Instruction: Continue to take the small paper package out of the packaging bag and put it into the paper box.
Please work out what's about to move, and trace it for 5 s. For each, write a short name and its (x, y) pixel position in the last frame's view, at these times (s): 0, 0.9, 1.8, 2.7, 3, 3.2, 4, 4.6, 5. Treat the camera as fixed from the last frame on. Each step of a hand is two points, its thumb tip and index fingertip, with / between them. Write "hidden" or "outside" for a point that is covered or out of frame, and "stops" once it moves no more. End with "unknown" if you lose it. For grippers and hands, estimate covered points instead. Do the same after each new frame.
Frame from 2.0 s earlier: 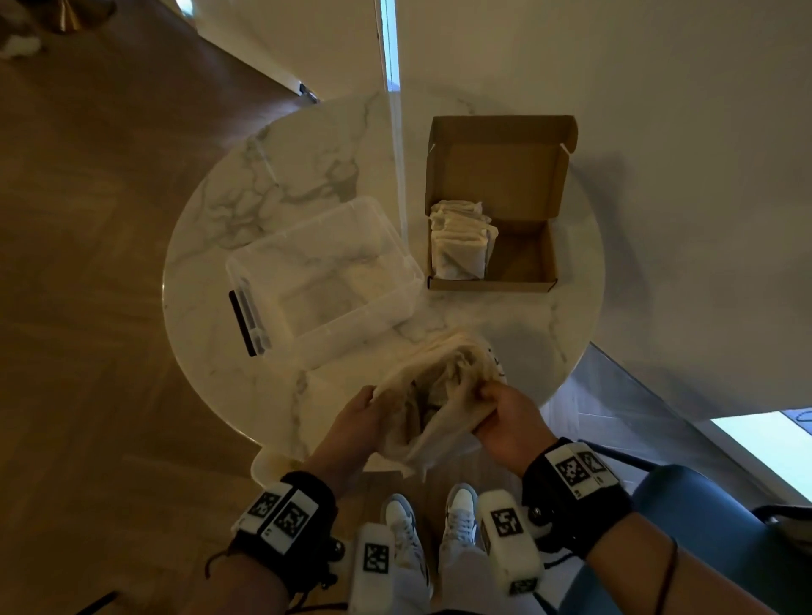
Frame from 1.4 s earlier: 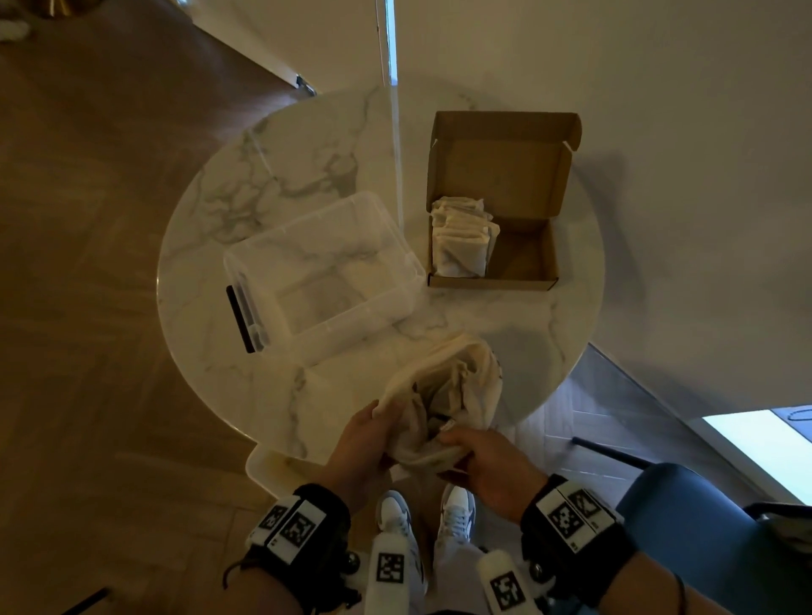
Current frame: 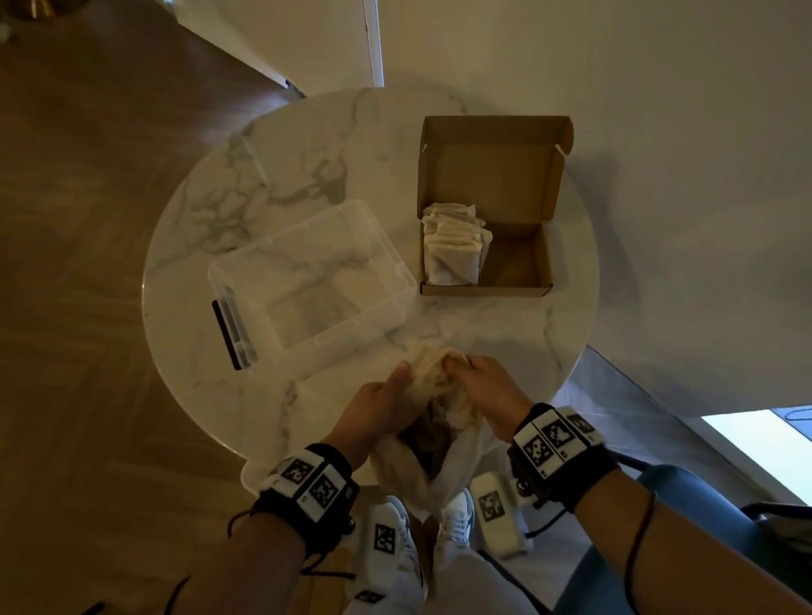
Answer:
thin white packaging bag: (431, 434) (433, 409) (427, 396) (427, 404) (430, 404) (429, 402) (427, 412) (457, 424) (457, 424)
stack of small paper packages: hidden hidden hidden hidden hidden hidden (443, 368) (463, 363) (460, 330)
left hand: (406, 359)/(414, 401) (418, 378)/(401, 368) (429, 401)/(428, 410) (436, 412)/(416, 374) (439, 432)/(409, 356) (433, 425)/(405, 358) (396, 382)/(405, 380) (447, 352)/(450, 357) (464, 349)/(450, 308)
right hand: (444, 356)/(436, 378) (453, 330)/(449, 361) (443, 413)/(457, 410) (441, 414)/(445, 344) (441, 425)/(445, 348) (437, 420)/(447, 346) (450, 356)/(454, 367) (464, 337)/(467, 351) (485, 309)/(467, 311)

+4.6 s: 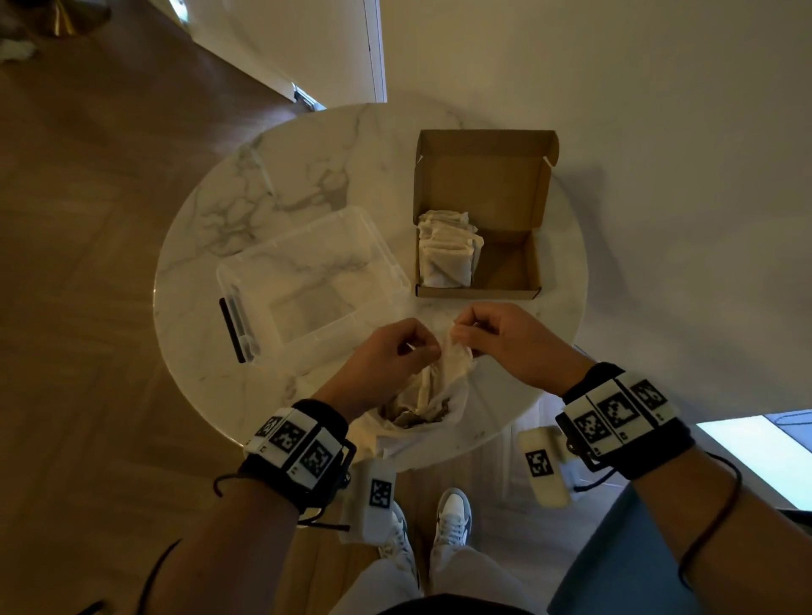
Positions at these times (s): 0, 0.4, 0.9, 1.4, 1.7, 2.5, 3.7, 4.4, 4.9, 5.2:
stack of small paper packages: (449, 355) (447, 324) (463, 360) (486, 325) (507, 329) (459, 393) (445, 392) (456, 375) (457, 370) (473, 369)
left hand: (436, 346)/(438, 350) (447, 338)/(437, 303) (459, 329)/(461, 333) (456, 302)/(461, 299) (458, 400)/(430, 403) (407, 325)/(412, 342) (431, 328)/(430, 334) (443, 398)/(448, 393) (425, 360)/(428, 370) (408, 388)/(406, 393)
right hand: (450, 331)/(452, 342) (472, 306)/(455, 309) (451, 335)/(445, 321) (488, 313)/(472, 306) (517, 315)/(497, 310) (459, 362)/(438, 365) (445, 353)/(421, 363) (458, 341)/(422, 351) (465, 339)/(444, 341) (471, 341)/(462, 348)

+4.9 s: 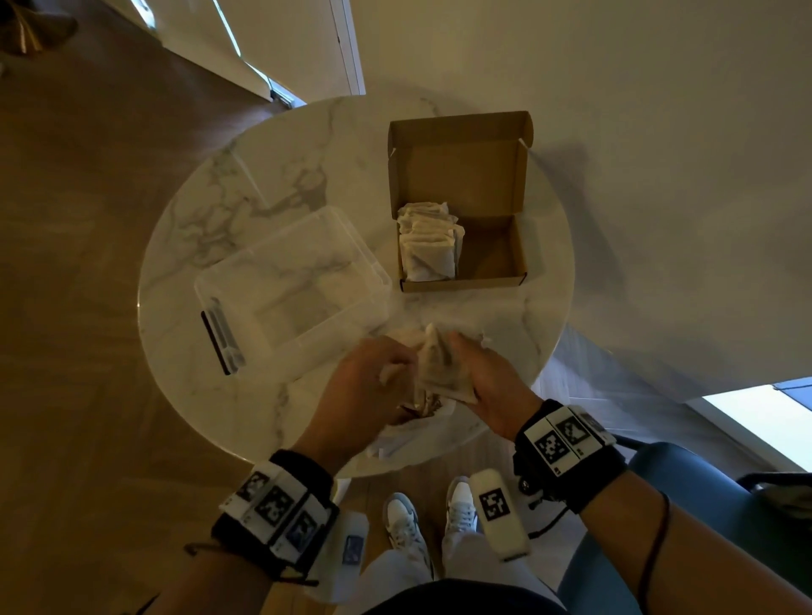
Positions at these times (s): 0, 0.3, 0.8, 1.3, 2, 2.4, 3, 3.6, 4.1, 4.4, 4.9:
stack of small paper packages: (444, 365) (461, 362) (477, 364) (479, 374) (450, 380) (441, 382) (427, 385) (431, 369) (452, 359) (462, 364) (458, 373)
small white paper package: hidden hidden hidden hidden (406, 372) (423, 369) (412, 370) (426, 359) hidden hidden hidden
left hand: (409, 359)/(413, 369) (397, 386)/(396, 391) (399, 370)/(398, 375) (420, 372)/(414, 382) (391, 356)/(386, 377) (405, 348)/(380, 363) (408, 339)/(399, 345) (413, 323)/(411, 338) (400, 398)/(392, 409) (405, 384)/(403, 390) (389, 337)/(387, 349)
right hand: (450, 332)/(429, 337) (457, 334)/(447, 342) (470, 340)/(456, 347) (471, 352)/(465, 355) (440, 357)/(423, 363) unknown

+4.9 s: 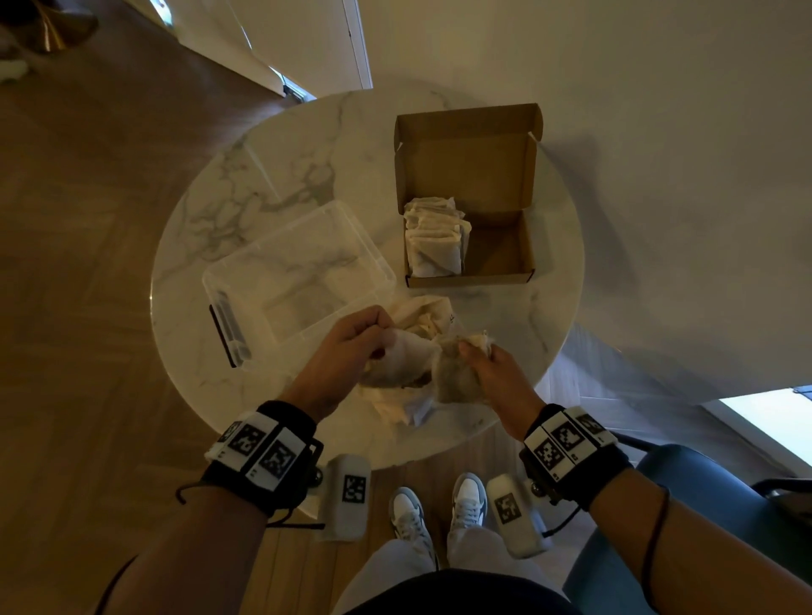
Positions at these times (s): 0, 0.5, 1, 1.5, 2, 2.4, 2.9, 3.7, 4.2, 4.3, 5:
thin white packaging bag: (409, 373) (409, 373) (408, 346) (388, 383) (391, 405) stops
stack of small paper packages: (461, 369) (461, 378) (468, 349) (459, 361) (462, 372) (461, 369) (458, 381) (442, 381) (432, 378) (431, 376) (457, 349)
small white paper package: (398, 358) (454, 352) hidden hidden hidden hidden hidden hidden hidden hidden hidden
left hand: (390, 332)/(388, 344) (446, 350)/(456, 359) (433, 359)/(433, 354) (366, 406)/(374, 406) (418, 416)/(414, 422) (414, 373)/(411, 382) (414, 319)/(420, 334) (421, 323)/(423, 337) (442, 319)/(448, 322) (439, 320)/(450, 309) (399, 365)/(402, 379)
right hand: (457, 341)/(450, 349) (468, 333)/(435, 344) (475, 317)/(450, 327) (465, 326)/(444, 338) (466, 337)/(448, 347) (464, 338)/(447, 349) (458, 346)/(443, 357) (446, 353)/(434, 349) (450, 323)/(416, 336) (439, 330)/(412, 337) (456, 333)/(449, 336)

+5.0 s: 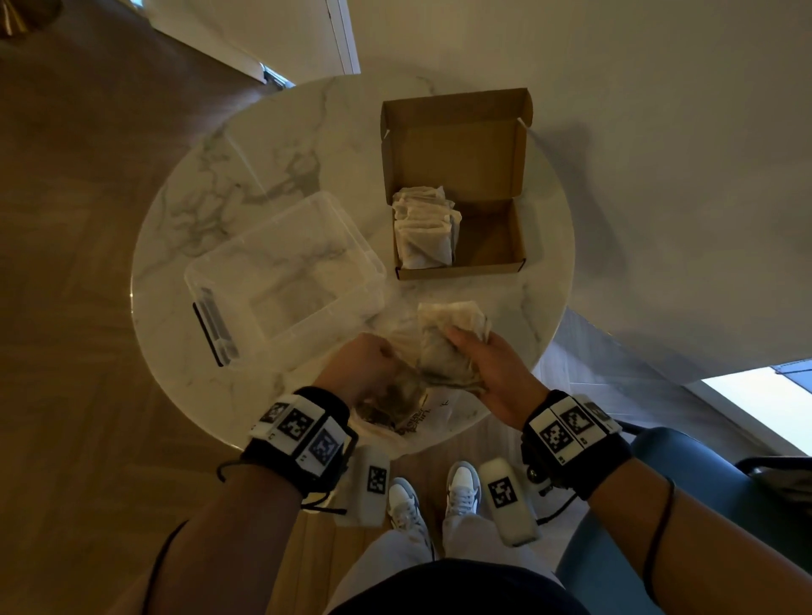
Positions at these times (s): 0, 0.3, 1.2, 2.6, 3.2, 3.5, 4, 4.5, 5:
stack of small paper packages: (450, 342) (449, 361) (450, 357) (443, 352) (449, 351) (447, 359) (445, 361) (446, 363) (444, 374)
small white paper package: hidden hidden (395, 359) (430, 338) hidden hidden hidden hidden hidden
small white paper package: hidden hidden hidden hidden hidden hidden hidden (416, 359) (435, 355)
left hand: (392, 359)/(396, 374) (397, 375)/(394, 383) (390, 346)/(389, 350) (435, 368)/(441, 360) (370, 363)/(365, 375) (366, 352)/(369, 364) (377, 350)/(377, 367) (408, 323)/(409, 339) (423, 314)/(427, 323)
right hand: (449, 326)/(443, 329) (443, 345)/(435, 344) (444, 344)/(441, 347) (464, 305)/(410, 333) (446, 329)/(431, 330) (444, 338)/(432, 339) (438, 342)/(426, 347) (431, 339)/(424, 348) (448, 355)/(433, 356)

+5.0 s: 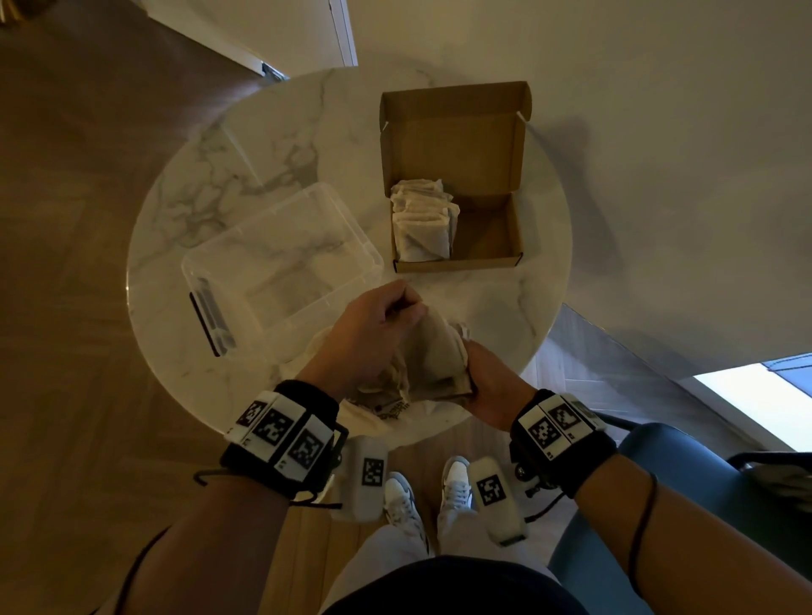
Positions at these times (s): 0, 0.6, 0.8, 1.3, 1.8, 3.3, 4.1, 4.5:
stack of small paper packages: (440, 365) (436, 340) (442, 322) (444, 318) (471, 219) (465, 206) stops
left hand: (420, 304)/(424, 313) (427, 290)/(417, 279) (445, 320)/(434, 320) (445, 334)/(441, 315) (413, 370)/(392, 386) (394, 353)/(392, 351) (400, 357)/(396, 359) (399, 360)/(394, 362)
right hand: (444, 347)/(429, 348) (433, 326)/(414, 320) (441, 312)/(423, 307) (430, 320)/(440, 310) (460, 217)/(471, 200) (457, 206)/(458, 188) (472, 200)/(469, 184) (485, 198)/(486, 178)

